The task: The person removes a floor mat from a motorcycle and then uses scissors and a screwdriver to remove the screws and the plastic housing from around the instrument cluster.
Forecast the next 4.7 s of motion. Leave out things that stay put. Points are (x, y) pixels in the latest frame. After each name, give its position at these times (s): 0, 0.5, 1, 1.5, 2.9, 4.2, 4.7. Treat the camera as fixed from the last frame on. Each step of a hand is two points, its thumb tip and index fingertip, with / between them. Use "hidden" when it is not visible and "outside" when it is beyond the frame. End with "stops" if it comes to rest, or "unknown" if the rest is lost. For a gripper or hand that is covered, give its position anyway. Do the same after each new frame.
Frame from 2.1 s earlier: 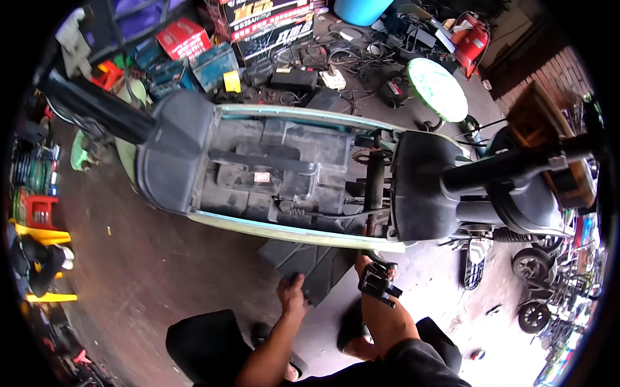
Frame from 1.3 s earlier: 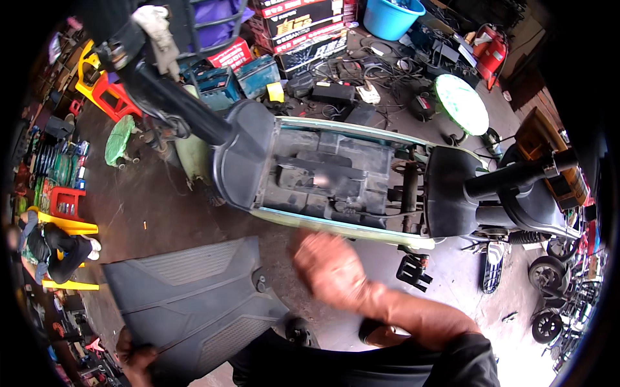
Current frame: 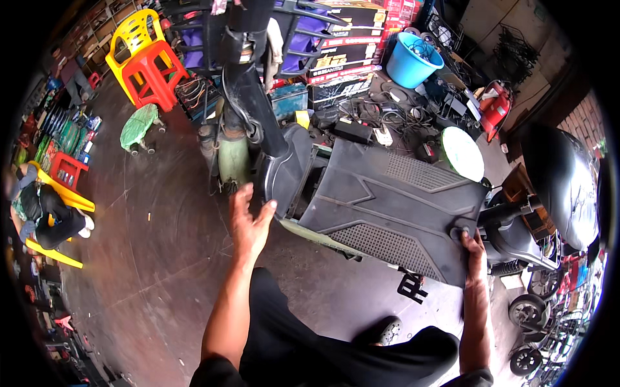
dark grey scooter floor mat: (392, 211) (365, 202) (358, 203) stops
scooter handlebar with green instrument cluster: hidden hidden hidden hidden (244, 16) (294, 0) outside
left hand: (269, 202)/(251, 188) (278, 191)/(248, 175) (273, 191)/(245, 177) (264, 192)/(237, 179) outside unknown
right hand: (464, 236)/(463, 225) (437, 213)/(435, 206) (421, 220)/(428, 216) (409, 178)/(441, 155) outside unknown

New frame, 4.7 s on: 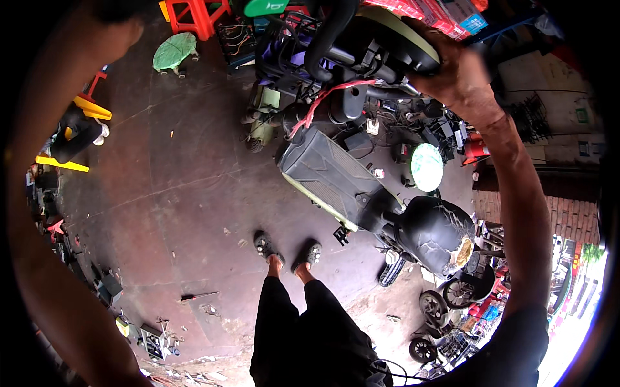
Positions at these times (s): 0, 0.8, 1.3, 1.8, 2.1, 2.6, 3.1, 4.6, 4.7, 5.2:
scooter handlebar with green instrument cluster: (383, 44) (420, 32) (431, 38) (420, 65) (380, 57) (378, 48) stops
left hand: (141, 17)/outside (279, 293)/(269, 285) (290, 302)/(284, 300) (291, 305)/(286, 305) (255, 327)/(248, 321) outside outside/(309, 386) (369, 377)/(382, 363) (374, 373)/(387, 365) (378, 381)/(371, 378)
right hand: (412, 71)/(408, 27) (448, 84)/(446, 77) (455, 78)/(455, 68) (448, 90)/(450, 87) (429, 71)/(437, 78) (458, 177)/(457, 175) (423, 306)/(415, 303) (383, 358)/(375, 356) (380, 359)/(372, 356) (382, 381)/(377, 374)

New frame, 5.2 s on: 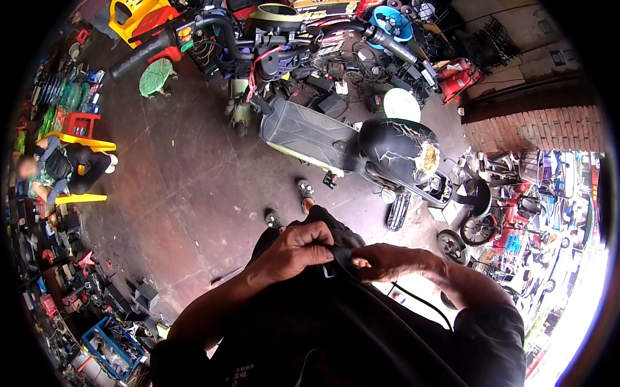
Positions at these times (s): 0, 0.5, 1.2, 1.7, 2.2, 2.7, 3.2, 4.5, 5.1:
left hand: (333, 253)/(326, 250) (322, 223)/(316, 227) (296, 261)/(287, 265) (221, 206)/(232, 209) (379, 179)/(374, 194) (322, 278)/(317, 241) (322, 271)/(315, 268) (335, 262)/(327, 271) (304, 314)/(290, 309)
right hand: (356, 273)/(352, 269) (333, 251)/(323, 245) (325, 247)/(308, 268) (310, 255)/(300, 267) (311, 287)/(294, 279) (320, 250)/(324, 275) (319, 245)/(320, 258) (328, 291)/(317, 267) (414, 231)/(419, 268)

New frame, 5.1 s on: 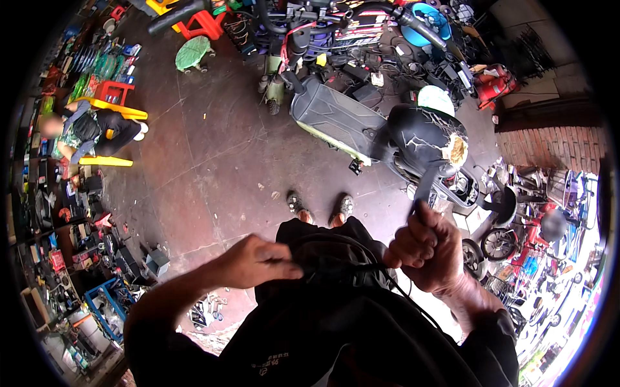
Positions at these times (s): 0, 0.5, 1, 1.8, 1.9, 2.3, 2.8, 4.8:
left hand: (301, 283)/(287, 276) (283, 297)/(279, 296) (225, 272)/(222, 248) (324, 255)/(328, 241) (351, 257)/(353, 243) (354, 266)/(343, 241) (341, 277)/(332, 275) (268, 141)/(263, 138)
right hand: (431, 204)/(433, 247) (416, 236)/(427, 264) (431, 258)/(429, 247) (369, 251)/(361, 255) (358, 261)/(351, 259) (345, 251)/(346, 267) (350, 274)/(339, 253) (372, 119)/(367, 116)

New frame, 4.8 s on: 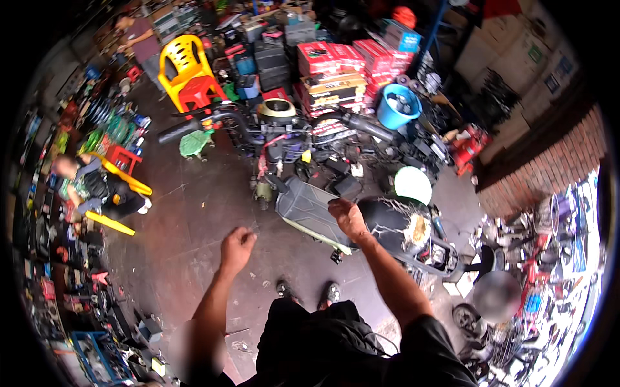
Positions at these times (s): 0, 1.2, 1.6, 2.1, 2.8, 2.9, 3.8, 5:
scooter handlebar with green instrument cluster: (277, 114) (277, 114) (277, 114) (277, 114) (271, 119) (269, 118) (278, 132) (264, 133)
left hand: (249, 240)/(245, 238) (238, 270)/(238, 266) (217, 224)/(217, 221) (174, 145)/(166, 129) (186, 155)/(178, 142) (186, 159)/(178, 146) (210, 204)/(199, 197) (206, 216)/(201, 207)
right hand: (333, 217)/(330, 214) (270, 139)/(269, 113) (282, 200)/(285, 178) (295, 252)/(304, 240) (343, 184)/(348, 173) (336, 176)/(340, 163) (246, 128)/(261, 113) (252, 115)/(260, 116)

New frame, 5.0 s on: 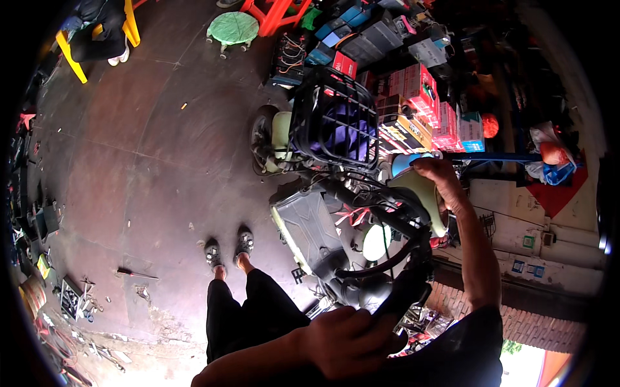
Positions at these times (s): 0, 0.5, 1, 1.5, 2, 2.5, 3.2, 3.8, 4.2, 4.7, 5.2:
scooter handlebar with green instrument cluster: (415, 205) (417, 218) (422, 194) (413, 176) stops
blue-handled scissors: hidden hidden hidden (89, 315) (89, 315) (89, 315) (89, 315) (91, 311) (92, 328) (86, 384) (105, 385)
left hand: (377, 345)/(385, 339) (373, 341)/(379, 341) (383, 343)/(388, 330) (219, 312)/(211, 306) (182, 380)/(183, 377) (158, 373)/(160, 370) (124, 377)/(126, 376) (112, 368)/(112, 367) (110, 364)/(111, 362) (91, 386)/(80, 380) (113, 385)/(107, 375)
right hand: (419, 167)/(415, 166) (446, 187)/(436, 178) (455, 182)/(447, 173) (422, 211)/(410, 175) (149, 319)/(145, 306) (118, 337)/(116, 327) (88, 344)/(87, 338) (97, 307)/(93, 302) (97, 326)/(97, 322) (89, 382)/(88, 377) outside

